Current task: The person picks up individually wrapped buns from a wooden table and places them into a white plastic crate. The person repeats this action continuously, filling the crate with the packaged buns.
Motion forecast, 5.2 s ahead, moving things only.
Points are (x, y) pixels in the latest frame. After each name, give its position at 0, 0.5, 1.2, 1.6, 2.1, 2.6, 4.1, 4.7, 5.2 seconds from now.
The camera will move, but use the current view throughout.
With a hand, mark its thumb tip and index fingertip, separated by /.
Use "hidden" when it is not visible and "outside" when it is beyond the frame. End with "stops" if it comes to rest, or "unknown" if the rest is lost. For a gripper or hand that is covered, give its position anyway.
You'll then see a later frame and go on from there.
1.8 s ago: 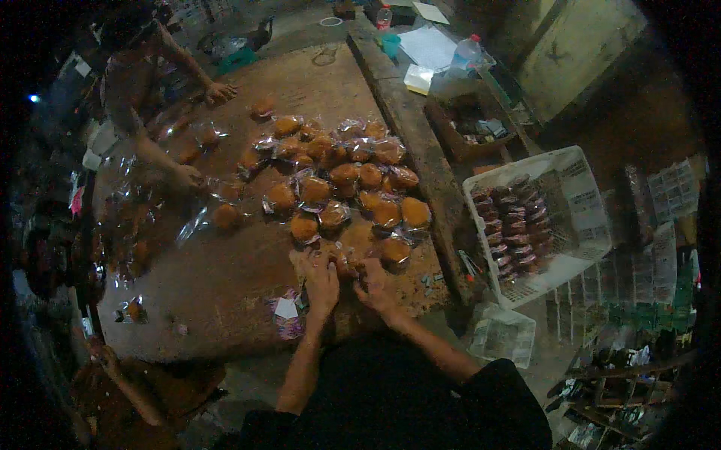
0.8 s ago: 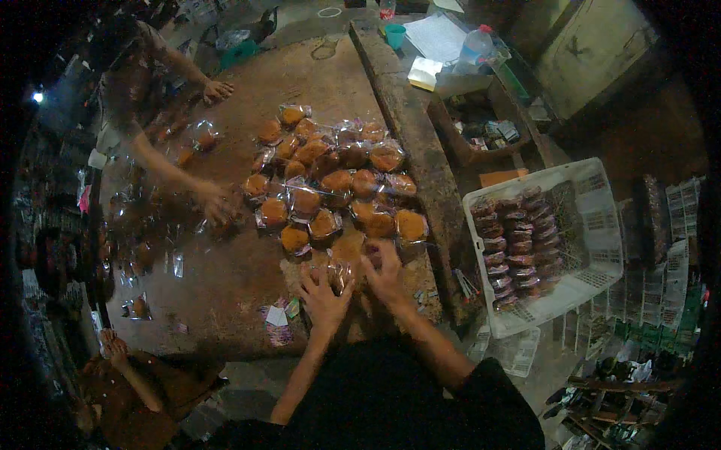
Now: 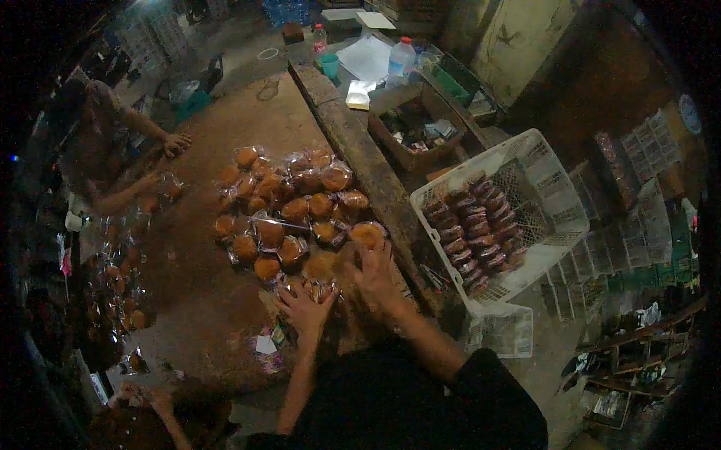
stack of wrapped buns: (314, 289) (325, 291) (317, 294) (430, 188) (540, 194) (515, 205) (511, 193) stops
wrapped bun: (354, 268) (348, 293) hidden hidden hidden hidden hidden hidden hidden
wrapped bun: (367, 235) (367, 235) (367, 235) (367, 235) (367, 235) (367, 235) (367, 235) (399, 235) (528, 230)
wrapped bun: hidden hidden hidden hidden hidden hidden (327, 233) (295, 249) (307, 256)
left hand: (335, 291)/(292, 278) (322, 287)/(289, 278) (307, 299)/(292, 279) (407, 212)/(406, 159) (519, 195)/(541, 168) (489, 195)/(510, 183) (331, 268)/(326, 260) (310, 251)/(299, 239) (337, 262)/(316, 254)
right hand: (354, 261)/(356, 238) (350, 300)/(361, 282) (329, 309)/(340, 270) (427, 231)/(466, 192) (529, 211)/(550, 206) (519, 216)/(526, 221) (421, 244)/(419, 236) (399, 250)/(400, 227) (527, 227)/(532, 229)

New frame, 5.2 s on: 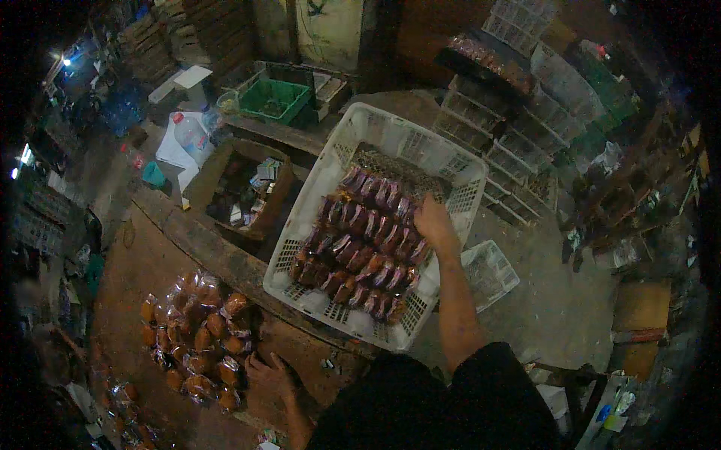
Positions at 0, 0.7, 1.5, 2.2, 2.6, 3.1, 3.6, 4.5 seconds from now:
wrapped bun: (243, 363) (260, 361) (221, 321) (447, 196) (429, 206) (439, 202) (429, 212) (429, 212)
left hand: (269, 352)/(250, 355) (272, 350)/(251, 351) (223, 336)/(217, 329) (309, 295)/(289, 270) (329, 296)/(314, 274) (332, 297)/(317, 276) (330, 296)/(318, 279) (327, 299)/(318, 283)
right hand: (419, 205)/(427, 200) (424, 194)/(439, 181) (291, 337)/(279, 316) (438, 199)/(448, 191) (427, 209)/(434, 193) (439, 198)/(446, 195) (412, 176)/(413, 174) (358, 175)/(363, 166)

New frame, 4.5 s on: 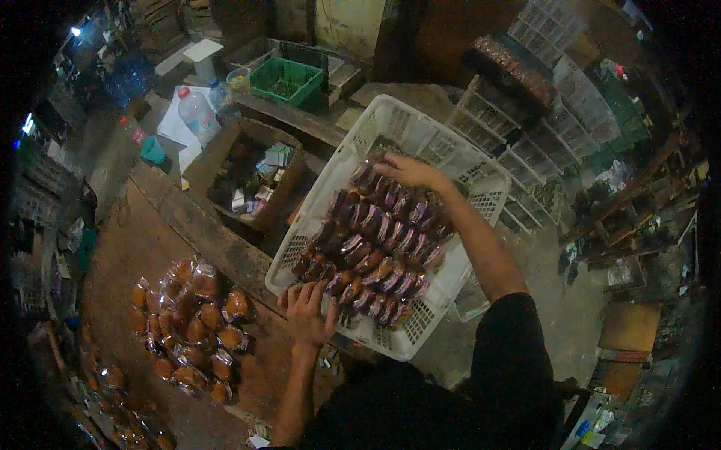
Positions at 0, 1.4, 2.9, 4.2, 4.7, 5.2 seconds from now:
wrapped bun: hidden (228, 338) (220, 366) (302, 302) (324, 303) (387, 145)
wrapped bun: hidden (236, 306) (236, 306) (261, 308) hidden hidden
left hand: (331, 299)/(323, 281) (338, 299)/(330, 282) (216, 356)/(209, 343) (259, 328)/(239, 306) (278, 338)/(261, 319) (284, 340)/(271, 332)
right hand: (374, 170)/(378, 161) (367, 169)/(373, 142) (274, 373)/(266, 350) (306, 308)/(322, 273) (306, 316)/(318, 265) (381, 165)/(393, 125)

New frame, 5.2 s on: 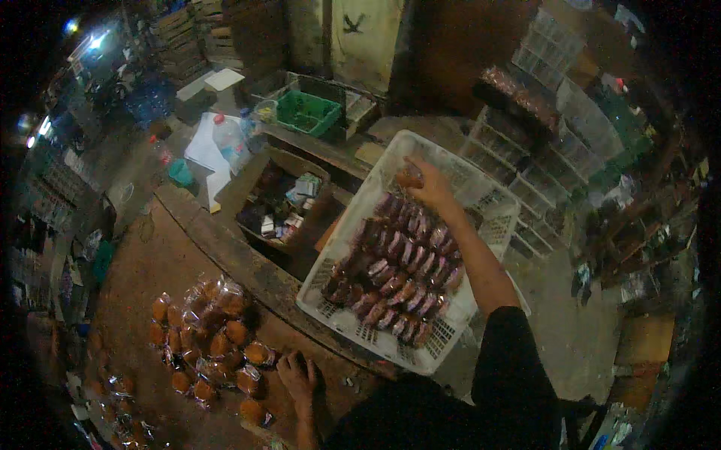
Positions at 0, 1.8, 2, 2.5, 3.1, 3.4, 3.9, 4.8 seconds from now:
wrapped bun: (259, 354) (259, 354) (259, 354) (259, 354) (297, 361) (302, 351) (291, 367) (437, 198)
left hand: (307, 360)/(294, 352) (313, 364)/(301, 356) (312, 362)/(300, 354) (295, 356)/(278, 350) (271, 364)/(252, 362) (253, 371)/(239, 386) (254, 383)/(253, 372) (253, 413)/(238, 411)
right hand: (403, 196)/(412, 157) (419, 197)/(419, 177) (421, 182)/(427, 169) (425, 193)/(424, 189) (318, 376)/(304, 347) (311, 361)/(300, 331) (298, 370)/(288, 347) (435, 200)/(438, 177)

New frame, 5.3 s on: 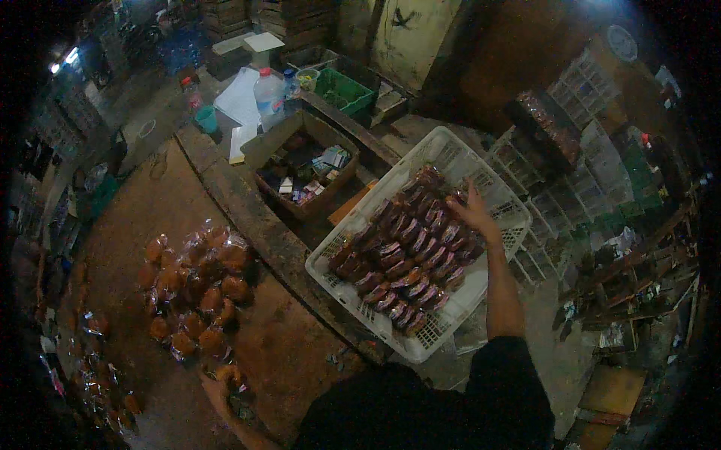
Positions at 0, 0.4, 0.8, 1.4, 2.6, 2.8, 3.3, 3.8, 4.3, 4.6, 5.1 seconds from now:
wrapped bun: (228, 375) (252, 337) (351, 296) (332, 302) (312, 324) (310, 313) (450, 227) (474, 222) stops
wrapped bun: (213, 342) (214, 339) (215, 334) (247, 346) (300, 327) (288, 316) hidden hidden hidden hidden hidden
left hand: (221, 369)/(205, 364) (239, 342)/(232, 330) (223, 331)/(201, 331) (235, 342)/(243, 336) (284, 314)/(304, 302) (291, 314)/(297, 302) (272, 329)/(251, 312) (273, 335)/(250, 323) stops
right hand: (448, 200)/(464, 178) (361, 288)/(357, 267) (348, 302)/(353, 275) (335, 310)/(341, 284) (335, 323)/(330, 299) (318, 323)/(317, 291) (451, 247)/(464, 219) (466, 231)/(472, 209) (475, 228)/(482, 208) (455, 294)/(462, 280) (442, 290)/(450, 280)

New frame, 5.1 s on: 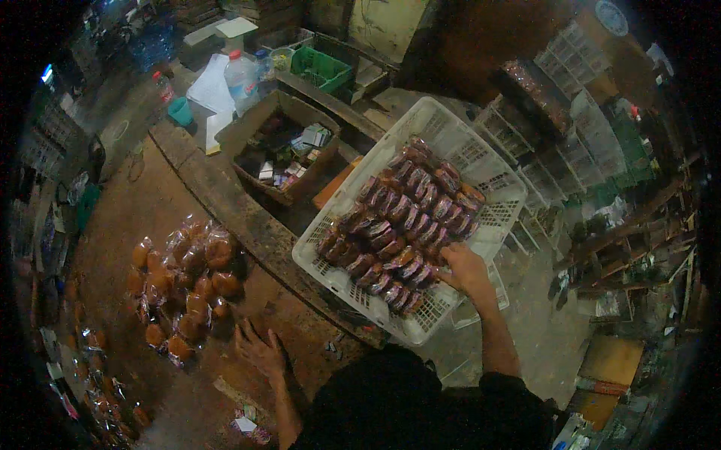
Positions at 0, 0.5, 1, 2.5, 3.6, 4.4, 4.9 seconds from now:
wrapped bun: (189, 327) (189, 327) (189, 327) (357, 245) (365, 216) (376, 212) (376, 212)
wrapped bun: (180, 349) (180, 349) (180, 349) (201, 371) (339, 249) (348, 248) (348, 248)
wrapped bun: hidden hidden hidden (189, 326) (189, 326) (189, 326) (201, 339)
wrapped bun: hidden hidden hidden (220, 318) (220, 318) (224, 310) (290, 318)
left hand: (267, 330)/(244, 320) (267, 327)/(244, 318) (258, 320)/(240, 316) (197, 369)/(185, 361) (360, 276)/(358, 254) (197, 336)/(187, 338) (204, 339)/(202, 337)
right hand: (437, 268)/(444, 257) (439, 250)/(447, 232) (449, 228)/(461, 216) (361, 242)/(375, 222) (367, 216)/(375, 196) (227, 317)/(221, 304) (291, 317)/(288, 289)

